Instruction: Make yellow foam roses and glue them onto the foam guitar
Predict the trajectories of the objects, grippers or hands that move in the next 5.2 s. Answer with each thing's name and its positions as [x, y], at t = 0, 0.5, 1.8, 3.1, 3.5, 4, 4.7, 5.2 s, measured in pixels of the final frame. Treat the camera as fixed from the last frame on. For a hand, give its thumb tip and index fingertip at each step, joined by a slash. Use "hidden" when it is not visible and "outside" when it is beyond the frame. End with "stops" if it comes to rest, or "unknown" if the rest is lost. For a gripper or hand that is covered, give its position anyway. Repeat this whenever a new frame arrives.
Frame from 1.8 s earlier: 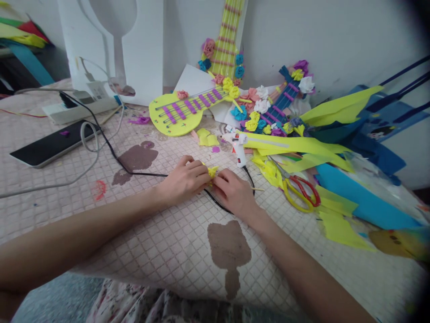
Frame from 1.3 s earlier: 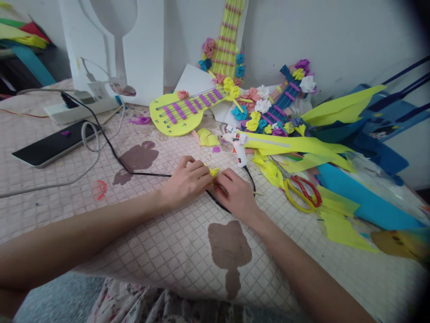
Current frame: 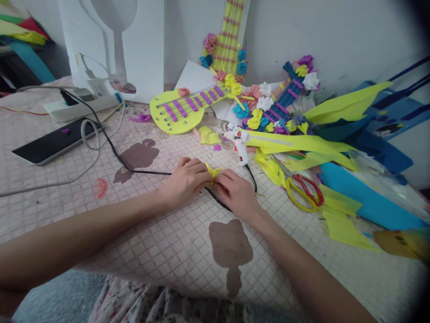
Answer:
yellow foam flower: [212, 172] [213, 173] [212, 174] [212, 177] [211, 178] [212, 178] [211, 179] [209, 181]
thin wooden stick: [237, 187] [237, 187] [237, 186] [229, 189] [229, 188] [228, 190] stops

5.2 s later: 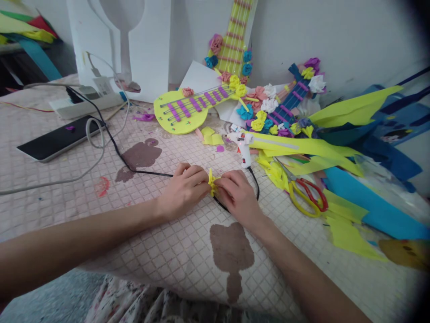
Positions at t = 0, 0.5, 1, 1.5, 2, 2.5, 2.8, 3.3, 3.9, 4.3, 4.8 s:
thin wooden stick: [227, 192] [226, 192] [225, 193] [231, 190] [236, 190] [236, 191] [236, 191] [229, 193] [239, 195] [248, 201] [282, 192]
right hand: [220, 188]/[213, 187] [220, 189]/[213, 190] [217, 192]/[214, 190] [217, 191]/[213, 192] [216, 190]/[213, 190] [217, 191]/[214, 191] [217, 191]/[213, 191] [217, 191]/[214, 192] [232, 197]/[229, 194] [240, 201]/[235, 201] [289, 200]/[289, 198]

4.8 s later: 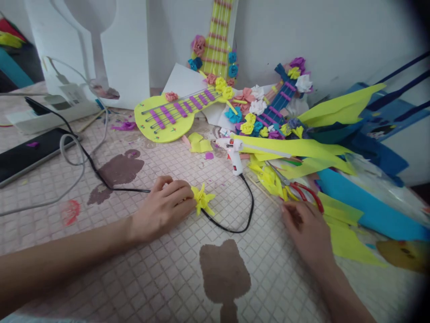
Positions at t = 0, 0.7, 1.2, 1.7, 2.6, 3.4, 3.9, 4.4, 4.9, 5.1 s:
white hot glue gun: [232, 150] [231, 146] [254, 197] [244, 208] [243, 210] [255, 193] [240, 161] stops
left hand: [193, 204]/[195, 205] [188, 200]/[194, 203] [188, 196]/[194, 201] [189, 197]/[194, 201] [191, 197]/[197, 201] [196, 198]/[198, 202] [196, 200]/[198, 203] stops
right hand: [284, 209]/[284, 206] [227, 155]/[231, 161] [247, 212]/[249, 212] [242, 222]/[243, 216] [241, 225]/[240, 221] [247, 206]/[247, 209] [233, 170]/[235, 170] [239, 176]/[244, 165] [209, 204]/[209, 197] [209, 203]/[207, 196]

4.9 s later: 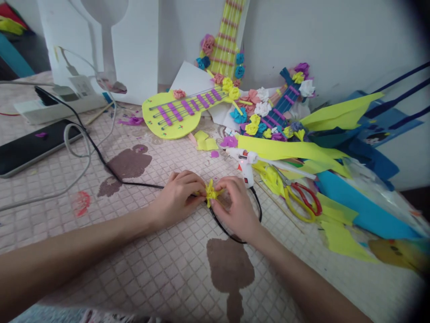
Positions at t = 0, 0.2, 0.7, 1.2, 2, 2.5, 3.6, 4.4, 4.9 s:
thin wooden stick: [281, 207] [281, 207] [281, 207] [281, 207] [281, 207] [277, 202] [274, 201] [224, 227] [239, 201]
left hand: [203, 198]/[205, 198] [205, 198]/[206, 198] [206, 195]/[207, 189] [207, 195]/[208, 189] [204, 189]/[208, 183] [204, 193]/[203, 191] [200, 194]/[201, 196] [200, 191]/[203, 192] [200, 191]/[205, 193]
right hand: [216, 200]/[217, 193] [216, 198]/[215, 192] [217, 197]/[216, 190] [218, 197]/[216, 189] [232, 193]/[229, 186] [264, 192]/[266, 193] [266, 201]/[264, 200] [216, 235]/[221, 237] [232, 201]/[229, 194]

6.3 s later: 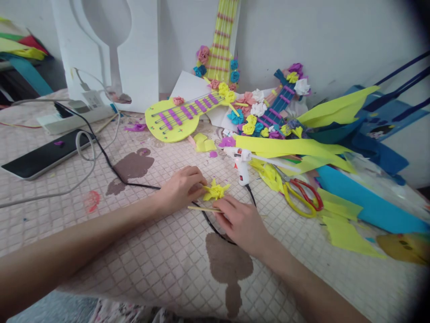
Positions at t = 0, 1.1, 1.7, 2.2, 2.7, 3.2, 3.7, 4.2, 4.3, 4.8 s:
thin wooden stick: [227, 212] [234, 202] [233, 201] [227, 198] [225, 201] [226, 201] [226, 200] [231, 200] stops
left hand: [205, 189]/[207, 187] [201, 190]/[203, 189] [201, 197]/[206, 191] [206, 194]/[207, 184] [208, 198]/[208, 186] stops
right hand: [217, 211]/[213, 210] [227, 203]/[226, 203] [224, 201]/[222, 199] [222, 198]/[215, 195] [214, 200]/[211, 199] stops

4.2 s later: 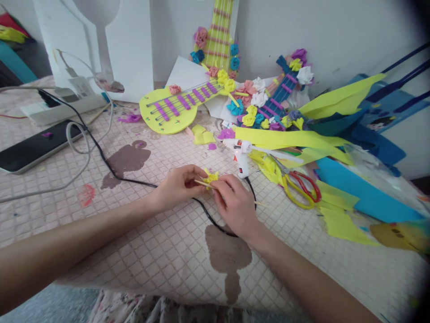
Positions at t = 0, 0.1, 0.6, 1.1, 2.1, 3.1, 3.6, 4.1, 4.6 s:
thin wooden stick: [230, 193] [231, 193] [231, 194] [232, 196] [243, 200] [235, 198] [242, 198] stops
left hand: [208, 190]/[207, 179] [209, 190]/[208, 179] [209, 191]/[208, 180] [204, 193]/[209, 185] [208, 192]/[208, 193] stops
right hand: [216, 191]/[210, 187] [215, 192]/[210, 187] [216, 191]/[211, 189] [215, 193]/[212, 195] stops

